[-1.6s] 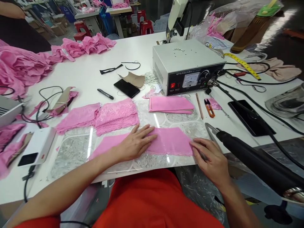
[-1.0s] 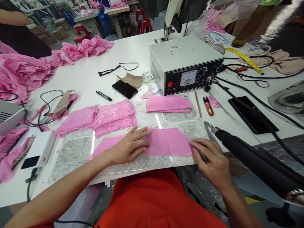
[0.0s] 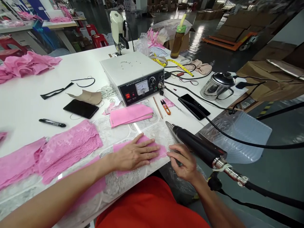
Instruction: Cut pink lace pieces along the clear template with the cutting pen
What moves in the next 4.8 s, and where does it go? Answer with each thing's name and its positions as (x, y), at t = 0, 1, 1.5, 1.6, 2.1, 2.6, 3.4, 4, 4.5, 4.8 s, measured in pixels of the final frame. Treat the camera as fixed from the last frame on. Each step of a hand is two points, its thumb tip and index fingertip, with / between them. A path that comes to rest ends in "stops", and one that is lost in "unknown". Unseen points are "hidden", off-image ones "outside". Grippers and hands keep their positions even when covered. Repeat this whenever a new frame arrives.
black ultrasonic cutting pen: (199, 146) (199, 146) (201, 146) (204, 144) (240, 157) (236, 162) (236, 164) (183, 166) (155, 178) (143, 180)
left hand: (149, 163)/(161, 156) (150, 166)/(161, 159) (150, 163)/(161, 157) (151, 163)/(161, 158) (151, 164)/(161, 159) (151, 164)/(162, 161) (150, 165)/(162, 160) (118, 174)/(129, 166) (122, 171)/(129, 160) (125, 169)/(132, 160)
right hand: (173, 156)/(167, 155) (176, 157)/(174, 153) (181, 142)/(198, 127) (186, 140)/(201, 126) (246, 152)/(227, 139) (227, 159)/(213, 150) (229, 160)/(216, 151) (190, 161)/(182, 154) (157, 174)/(150, 162) (145, 178)/(139, 166)

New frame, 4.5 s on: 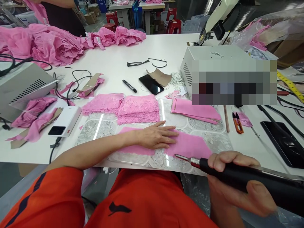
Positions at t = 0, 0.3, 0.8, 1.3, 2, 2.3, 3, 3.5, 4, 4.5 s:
black ultrasonic cutting pen: (254, 182) (244, 176) (238, 173) (235, 171) (231, 173) (217, 168) (212, 166) (209, 165) (185, 156) hidden
right hand: (252, 180)/(237, 163) (235, 174)/(224, 158) (227, 170)/(216, 155) (221, 168)/(212, 154) (222, 171)/(213, 158) (209, 169)/(200, 156) (198, 166)/(191, 153) (193, 165)/(187, 156) (186, 156)/(182, 150) unknown

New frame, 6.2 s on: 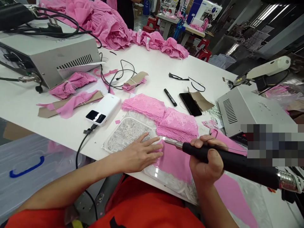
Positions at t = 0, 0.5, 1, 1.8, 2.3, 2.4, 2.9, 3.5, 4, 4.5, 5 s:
black ultrasonic cutting pen: (227, 162) (223, 159) (221, 158) (216, 159) (212, 162) (211, 161) (200, 165) (200, 164) (263, 175) (243, 165) (240, 160)
left hand: (156, 161)/(162, 155) (156, 162)/(162, 153) (156, 163)/(161, 154) (142, 173)/(149, 164) (140, 176)/(147, 167) (140, 177)/(147, 167) (139, 178)/(144, 168) (138, 178)/(145, 168) (156, 158)/(164, 153) (159, 155)/(165, 149) (158, 155)/(165, 148)
right hand: (209, 149)/(210, 144) (206, 147)/(207, 142) (204, 146)/(204, 143) (201, 149)/(200, 145) (198, 152)/(197, 147) (197, 152)/(196, 148) (188, 157)/(185, 150) (181, 156)/(181, 152) (241, 163)/(239, 156) (224, 153)/(223, 148) (223, 150)/(222, 146)

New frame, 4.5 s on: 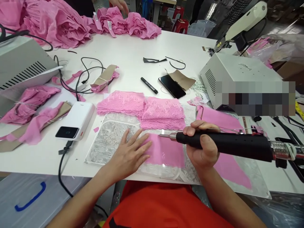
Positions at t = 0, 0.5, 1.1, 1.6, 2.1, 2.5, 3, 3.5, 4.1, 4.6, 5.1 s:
black ultrasonic cutting pen: (221, 143) (218, 139) (240, 143) (272, 150) (274, 152) (272, 152) (270, 152) (268, 152) (286, 159) stops
left hand: (147, 153)/(152, 143) (146, 152)/(152, 143) (146, 152)/(152, 143) (151, 154)/(159, 146) (174, 160)/(177, 150) (177, 157)/(181, 146) (178, 158)/(181, 146) (178, 158)/(182, 145) (178, 158)/(182, 146) (177, 157)/(181, 148) (179, 158)/(182, 149)
right hand: (202, 135)/(201, 130) (201, 132)/(201, 128) (217, 136)/(215, 131) (246, 140)/(242, 134) (251, 139)/(249, 134) (249, 141)/(248, 135) (242, 141)/(243, 134) (242, 141)/(242, 135) (256, 148)/(252, 141) (255, 151)/(248, 143) (255, 152)/(250, 145)

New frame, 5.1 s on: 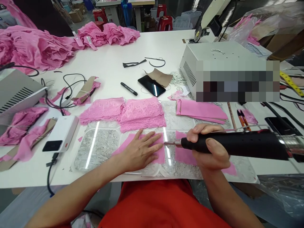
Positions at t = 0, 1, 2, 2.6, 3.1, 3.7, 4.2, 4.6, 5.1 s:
black ultrasonic cutting pen: (232, 144) (267, 149) (249, 135) (266, 143) outside outside outside outside outside
left hand: (158, 155)/(162, 146) (163, 154)/(166, 145) (177, 155)/(181, 143) (180, 173)/(183, 156) (180, 158)/(185, 146) (207, 159)/(209, 148) (206, 159)/(209, 147) (208, 161)/(209, 147) (208, 162)/(210, 147)
right hand: (207, 140)/(203, 135) (238, 142)/(234, 134) (224, 128)/(224, 122) (236, 136)/(233, 128) outside/(303, 140) outside outside outside (300, 152)/(299, 146)

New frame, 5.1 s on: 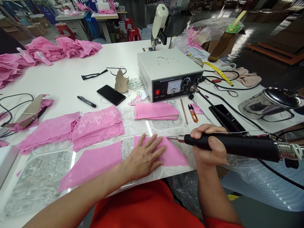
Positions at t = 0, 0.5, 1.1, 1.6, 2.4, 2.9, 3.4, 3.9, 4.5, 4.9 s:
black ultrasonic cutting pen: (230, 144) (275, 163) (277, 173) (286, 180) (267, 172) (259, 165) (242, 154) (238, 152) (224, 150) (205, 142)
left hand: (164, 163)/(166, 146) (164, 167)/(170, 152) (163, 179)/(169, 161) (163, 179)/(170, 162) (162, 180)/(168, 160) (161, 181)/(166, 160) (156, 179)/(159, 158) unknown
right hand: (209, 139)/(208, 133) (248, 155)/(242, 145) (247, 163)/(241, 152) (260, 173)/(249, 160) (239, 164)/(233, 154) (231, 159)/(228, 151) (218, 148)/(216, 141) (219, 149)/(217, 141) (209, 146)/(208, 137) (188, 139)/(187, 133)

